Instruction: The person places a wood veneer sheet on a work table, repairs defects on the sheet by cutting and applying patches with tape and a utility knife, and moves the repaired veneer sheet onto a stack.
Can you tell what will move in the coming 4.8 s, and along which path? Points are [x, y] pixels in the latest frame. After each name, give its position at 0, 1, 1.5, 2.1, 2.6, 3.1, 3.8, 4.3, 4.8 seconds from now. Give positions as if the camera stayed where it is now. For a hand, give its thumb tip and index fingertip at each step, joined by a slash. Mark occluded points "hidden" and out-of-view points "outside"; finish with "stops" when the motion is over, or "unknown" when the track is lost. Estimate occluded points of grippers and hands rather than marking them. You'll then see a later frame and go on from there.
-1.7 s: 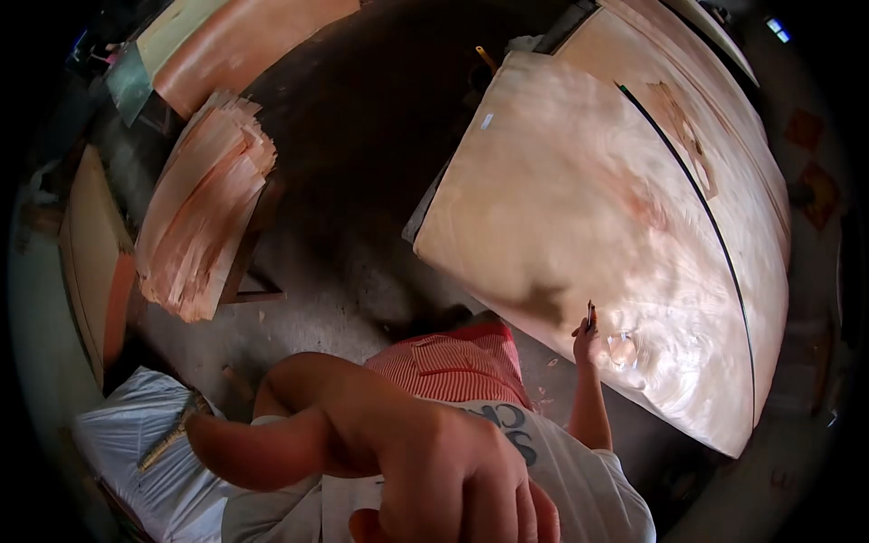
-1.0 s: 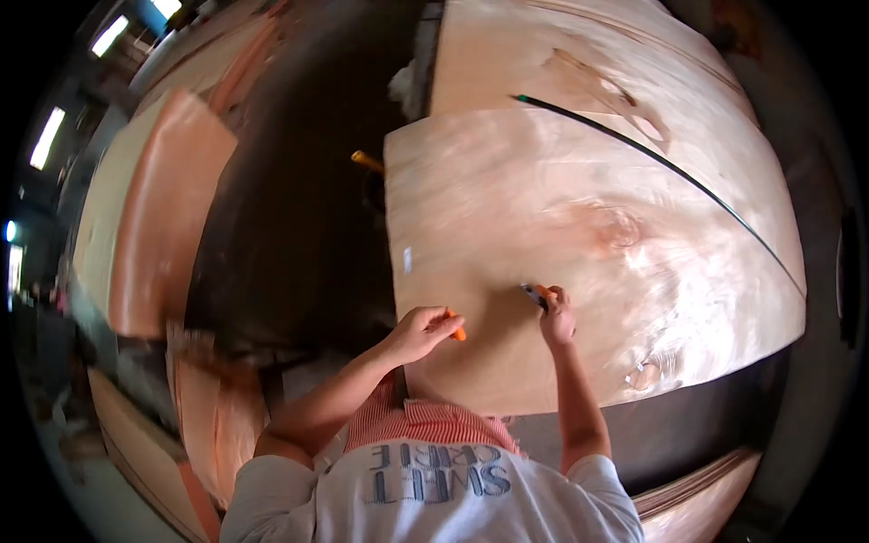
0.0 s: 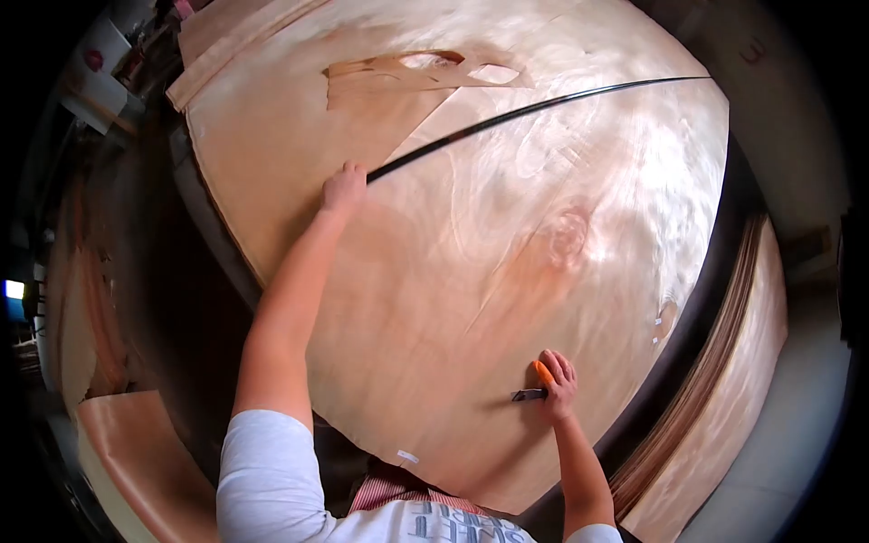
patched wood veneer sheet: [543, 238] [543, 238] [543, 238] [523, 238] [600, 251] [621, 256] [647, 283] [695, 370] [705, 389]
long black rod with green end: [530, 109] [386, 194] [391, 228] [490, 270] [418, 448] [418, 451] [476, 501] outside outside
dark utility knife: [531, 395] [489, 502] [387, 498] [338, 429] [530, 499] [502, 519] outside outside outside
left hand: [359, 181]/[356, 177] [272, 451]/[267, 456] [287, 458]/[283, 455] [345, 501]/[341, 480] [398, 506]/[393, 492] [413, 510]/[406, 496] [380, 524]/[383, 514] outside [600, 492]/[585, 495]
right hand: [544, 378]/[540, 364] [501, 498]/[503, 487] [394, 499]/[380, 482] [302, 419]/[295, 400] [536, 489]/[538, 482] [490, 515]/[490, 504] outside outside outside

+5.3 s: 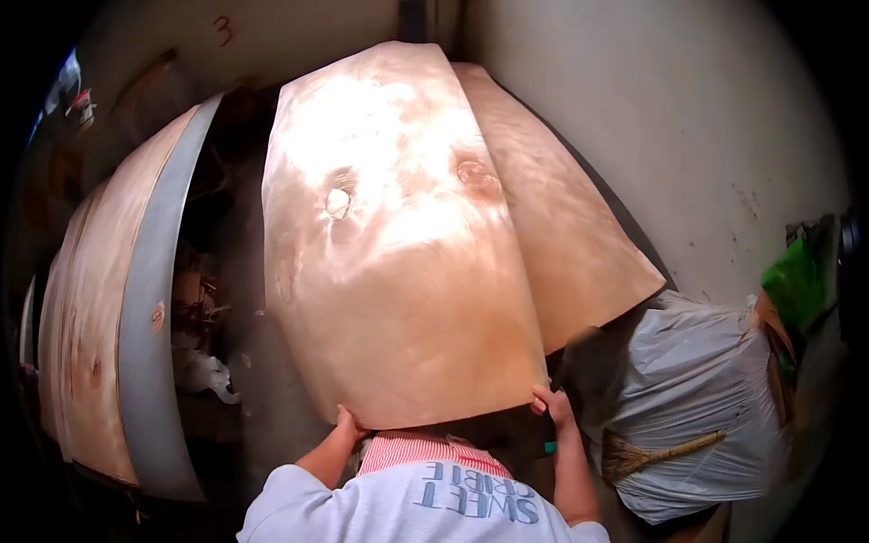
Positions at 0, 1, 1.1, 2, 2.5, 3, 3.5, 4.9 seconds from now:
patched wood veneer sheet: [387, 217] [526, 187] [526, 184] [506, 175] [493, 180] [482, 195] [457, 227] [507, 233]
long black rod with green end: [550, 437] [671, 320] [672, 323] [653, 309] [642, 300] [636, 296] [625, 298] [626, 308]
dark utility knife: [557, 383] [665, 286] [665, 290] [647, 277] [634, 268] [627, 265] [614, 270] [614, 283]
left hand: [341, 403]/[361, 408] [455, 385]/[455, 385] [461, 387]/[460, 388] [479, 363]/[470, 367] [474, 356]/[471, 358] [486, 355]/[488, 355] [465, 363]/[469, 365] [477, 356]/[473, 358]
right hand: [535, 387]/[537, 390] [654, 293]/[657, 296] [655, 295]/[656, 296] [638, 286]/[642, 291] [625, 274]/[628, 276] [620, 271]/[620, 268] [609, 278]/[611, 273] [614, 287]/[619, 283]

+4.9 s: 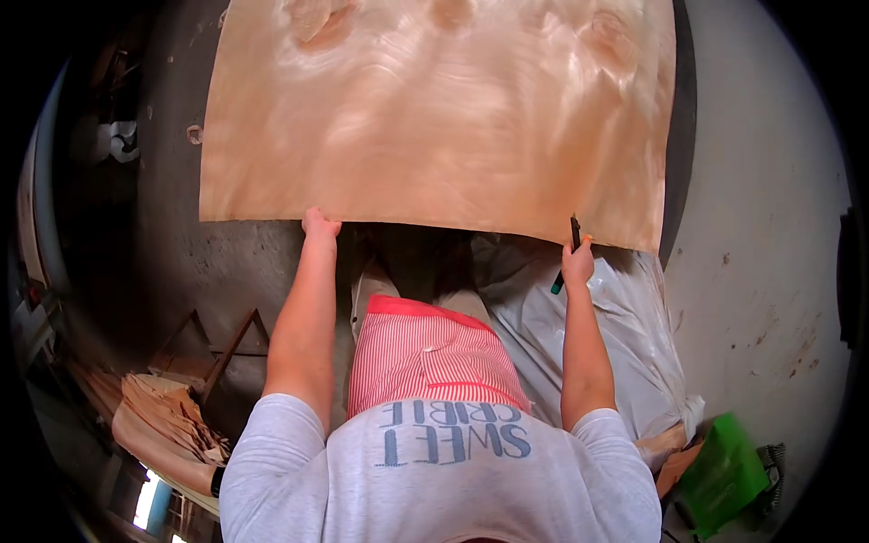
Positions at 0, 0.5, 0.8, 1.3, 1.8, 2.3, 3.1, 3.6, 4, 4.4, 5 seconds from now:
patched wood veneer sheet: [441, 48] [460, 25] [472, 2] outside stops
long black rod with green end: [559, 281] [589, 277] [632, 312] [658, 118] [533, 42] [358, 27] hidden hidden hidden hidden hidden
dark utility knife: [576, 235] [586, 287] [614, 353] [576, 350] [458, 323] [338, 298] [160, 251] [63, 167] [51, 164] [50, 179] [44, 186]
left hand: [318, 204]/[319, 200] [317, 202]/[320, 199] [333, 217]/[334, 230] [305, 237]/[290, 224] [223, 294]/[215, 288] [219, 341]/[212, 332] [142, 329]/[142, 324] [85, 289]/[89, 288] [42, 286]/[44, 285] unknown
right hand: [569, 242]/[583, 241] [578, 279]/[582, 286] [608, 349]/[616, 350] [564, 345]/[569, 349] [442, 331]/[451, 326] [400, 384]/[412, 375] [159, 261]/[165, 257] [63, 175]/[65, 173] [53, 174]/[55, 173] [52, 186]/[53, 185] [46, 191]/[47, 191]

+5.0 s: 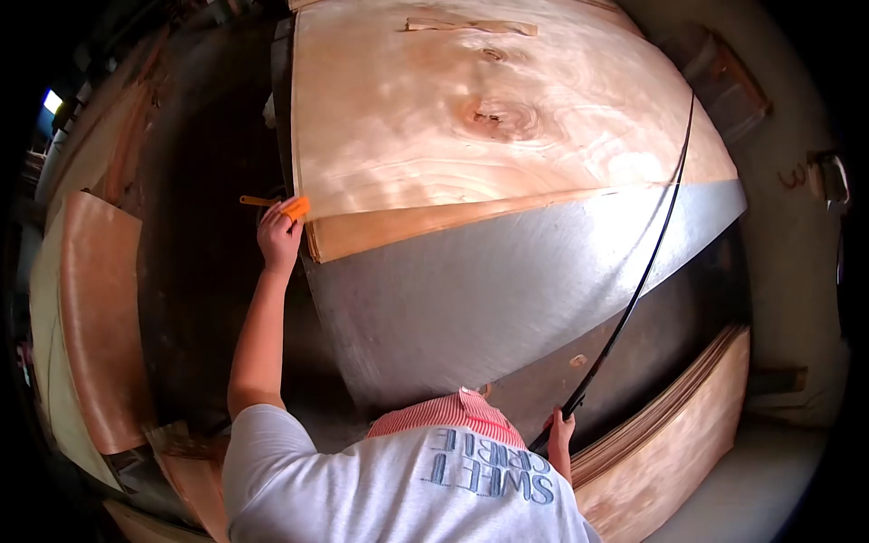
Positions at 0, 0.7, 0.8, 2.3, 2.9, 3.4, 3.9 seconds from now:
wood veneer sheet with knot hole: [496, 84] [502, 185] [504, 184] [529, 197] [474, 110] stops
long black rod with green end: [649, 269] [638, 316] [638, 312] [483, 67] stops
dark utility knife: [569, 410] [574, 414] [575, 407] [521, 410] [566, 440] [618, 422] [666, 366]
left hand: [297, 213]/[298, 204] [366, 396]/[367, 395] [378, 401]/[378, 396] [428, 308]/[424, 280] [484, 360]/[476, 339] [598, 373]/[593, 366] [662, 311]/[657, 307]
right hand: [557, 407]/[557, 412] [565, 405]/[559, 409] [563, 400]/[557, 403] [510, 416]/[503, 409] [562, 443]/[554, 439] [615, 422]/[608, 420] [665, 367]/[660, 368]

